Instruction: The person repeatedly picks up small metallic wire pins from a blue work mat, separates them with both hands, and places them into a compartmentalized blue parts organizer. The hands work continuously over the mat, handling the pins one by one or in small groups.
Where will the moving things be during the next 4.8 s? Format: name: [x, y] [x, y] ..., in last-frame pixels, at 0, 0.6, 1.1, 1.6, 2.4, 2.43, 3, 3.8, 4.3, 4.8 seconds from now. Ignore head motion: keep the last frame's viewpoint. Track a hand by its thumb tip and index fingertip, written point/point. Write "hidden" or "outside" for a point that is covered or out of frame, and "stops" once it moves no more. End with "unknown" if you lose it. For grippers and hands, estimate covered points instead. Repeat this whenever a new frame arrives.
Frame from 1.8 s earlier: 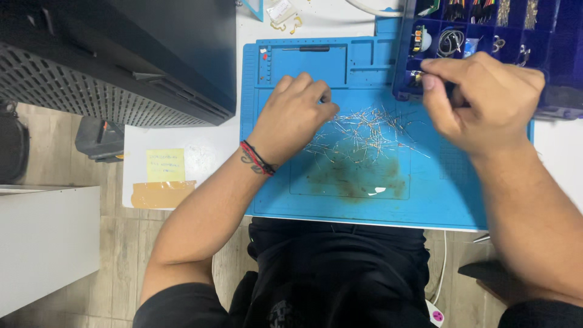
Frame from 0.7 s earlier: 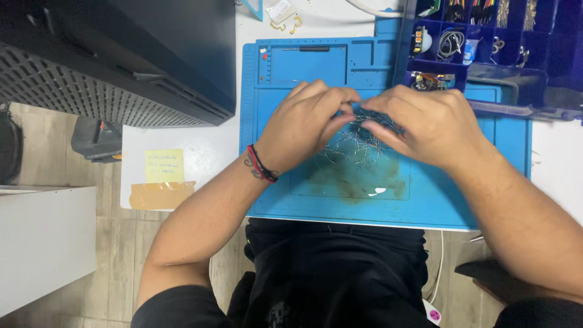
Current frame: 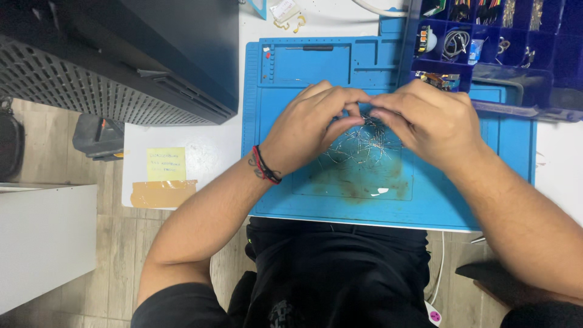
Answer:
thin silver wire pin: [367, 112] [368, 119] [372, 123] [375, 122] [373, 121] [373, 122] [374, 119] [374, 126] [378, 122] [379, 123]
left hand: [362, 124]/[366, 101] [361, 118]/[365, 115] [369, 124]/[375, 117] [368, 121]/[375, 116] [367, 122]/[367, 121] [366, 122]/[366, 121] [368, 125]/[373, 113] [367, 125]/[371, 123] [372, 125]/[382, 118] [371, 127]/[378, 120]
right hand: [373, 107]/[373, 99] [368, 120]/[381, 105] [369, 122]/[375, 123] [372, 116]/[381, 123] [374, 122]/[381, 119] [374, 121]/[380, 119] [380, 114]/[380, 116] [375, 123]/[377, 123] [378, 121]/[378, 117] [376, 119]/[381, 118]

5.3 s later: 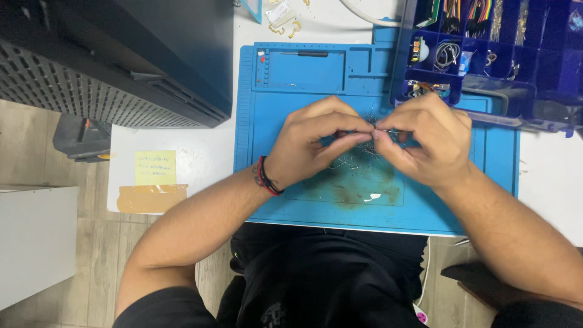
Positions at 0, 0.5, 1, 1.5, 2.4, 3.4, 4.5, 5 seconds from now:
left hand: [368, 137]/[374, 129] [366, 134]/[374, 132] [363, 132]/[371, 131] [361, 129]/[368, 127] [321, 106]/[318, 104] [358, 124]/[356, 124] [354, 118]/[360, 118] [359, 122]/[364, 126]
right hand: [373, 122]/[378, 122] [371, 131]/[376, 130] [372, 130]/[377, 127] [372, 124]/[374, 123] [523, 6]/[536, 27] [364, 129]/[377, 117] [376, 123]/[380, 123] [375, 122]/[375, 125]

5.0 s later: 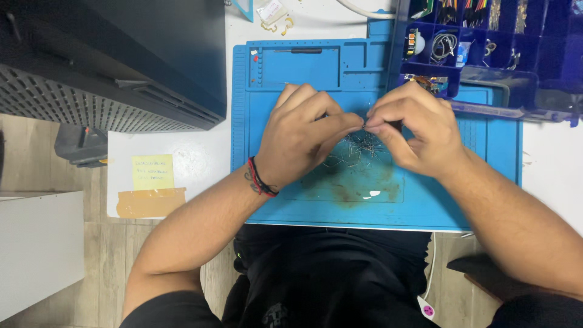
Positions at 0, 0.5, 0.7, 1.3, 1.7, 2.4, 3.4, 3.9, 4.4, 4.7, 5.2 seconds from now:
thin silver wire pin: hidden hidden hidden hidden hidden [357, 116] [353, 120] [358, 127] [364, 129] [366, 125] [371, 121]
left hand: [354, 120]/[359, 124] [354, 113]/[351, 82] [349, 109]/[347, 89] [304, 102]/[316, 100] [300, 109]/[304, 122] [350, 117]/[354, 112] [355, 127]/[354, 117] [360, 130]/[365, 126] [356, 126]/[360, 121] [351, 126]/[356, 123] [348, 123]/[353, 120]
right hand: [370, 120]/[371, 122] [435, 70]/[432, 79] [541, 5]/[534, 1] [525, 13]/[535, 20] [467, 41]/[472, 6] [352, 149]/[376, 121] [366, 117]/[373, 119] [364, 123]/[371, 123] [369, 124]/[370, 120] [378, 124]/[380, 118] [377, 124]/[392, 113]

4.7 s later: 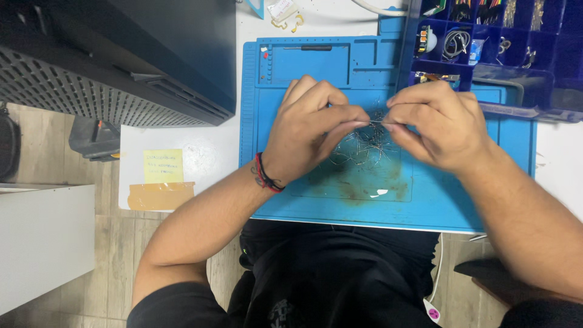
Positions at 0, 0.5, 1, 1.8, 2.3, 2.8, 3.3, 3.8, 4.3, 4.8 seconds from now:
thin silver wire pin: [376, 122] [381, 117] [387, 108] hidden hidden hidden hidden hidden hidden hidden
left hand: [361, 122]/[366, 119] [358, 119]/[363, 116] [367, 122]/[360, 94] [321, 103]/[350, 95] [350, 125]/[351, 110] [351, 118]/[342, 123] [344, 117]/[337, 130] [349, 118]/[340, 130] [360, 114]/[351, 115] [368, 124]/[367, 120]
right hand: [388, 121]/[390, 115] [387, 121]/[402, 110] [396, 110]/[403, 106] outside [489, 43]/[493, 21] [432, 74]/[427, 64] [417, 87]/[411, 79] [411, 93]/[404, 87] [400, 110]/[399, 96] [372, 123]/[384, 116]

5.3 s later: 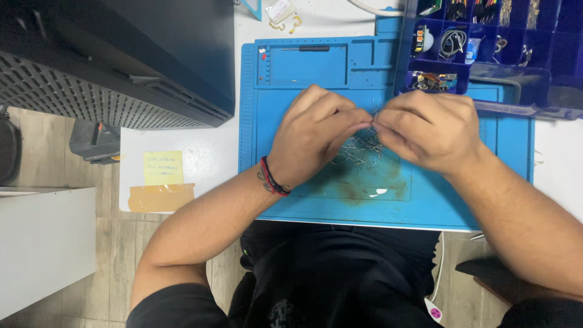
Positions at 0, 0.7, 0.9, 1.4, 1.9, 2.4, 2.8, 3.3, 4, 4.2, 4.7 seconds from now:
left hand: [364, 125]/[370, 120] [354, 114]/[366, 121] [364, 123]/[365, 120] [366, 126]/[365, 123] [364, 120]/[364, 122] [367, 125]/[367, 124] [367, 126]/[364, 124] [371, 130]/[365, 124] [363, 123]/[366, 121] [365, 124]/[364, 118] [361, 114]/[355, 105]
right hand: [378, 118]/[380, 117] [375, 122]/[378, 123] [373, 122]/[381, 122] [375, 127]/[383, 125] [379, 123]/[381, 124] [378, 120]/[378, 120] [380, 118]/[381, 114] [383, 117]/[382, 117] [376, 117]/[380, 116] [374, 116]/[380, 115] [394, 91]/[397, 95]

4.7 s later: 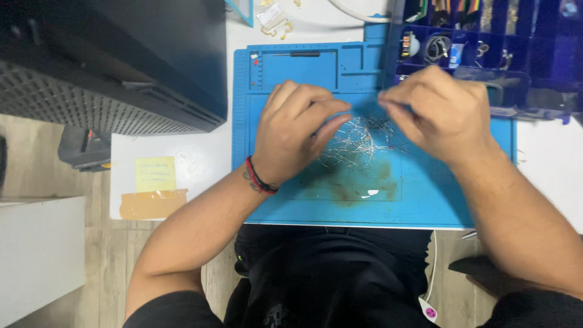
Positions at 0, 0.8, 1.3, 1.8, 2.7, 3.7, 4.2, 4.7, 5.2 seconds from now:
thin silver wire pin: hidden hidden hidden hidden [343, 125] [352, 118] [357, 115] [356, 119] [360, 123]
left hand: [351, 117]/[345, 108] [339, 129]/[342, 114] [343, 136]/[347, 134] [338, 135]/[336, 135] [334, 130]/[333, 126] [344, 122]/[349, 116] [349, 118]/[354, 112] [349, 123]/[355, 116] [352, 126]/[358, 120]
right hand: [382, 95]/[385, 97] [503, 21]/[508, 12] [375, 136]/[362, 105] [369, 132]/[368, 127] [357, 130]/[367, 135] [359, 118]/[357, 118] [360, 118]/[363, 112] [360, 117]/[365, 117] [361, 120]/[362, 119]

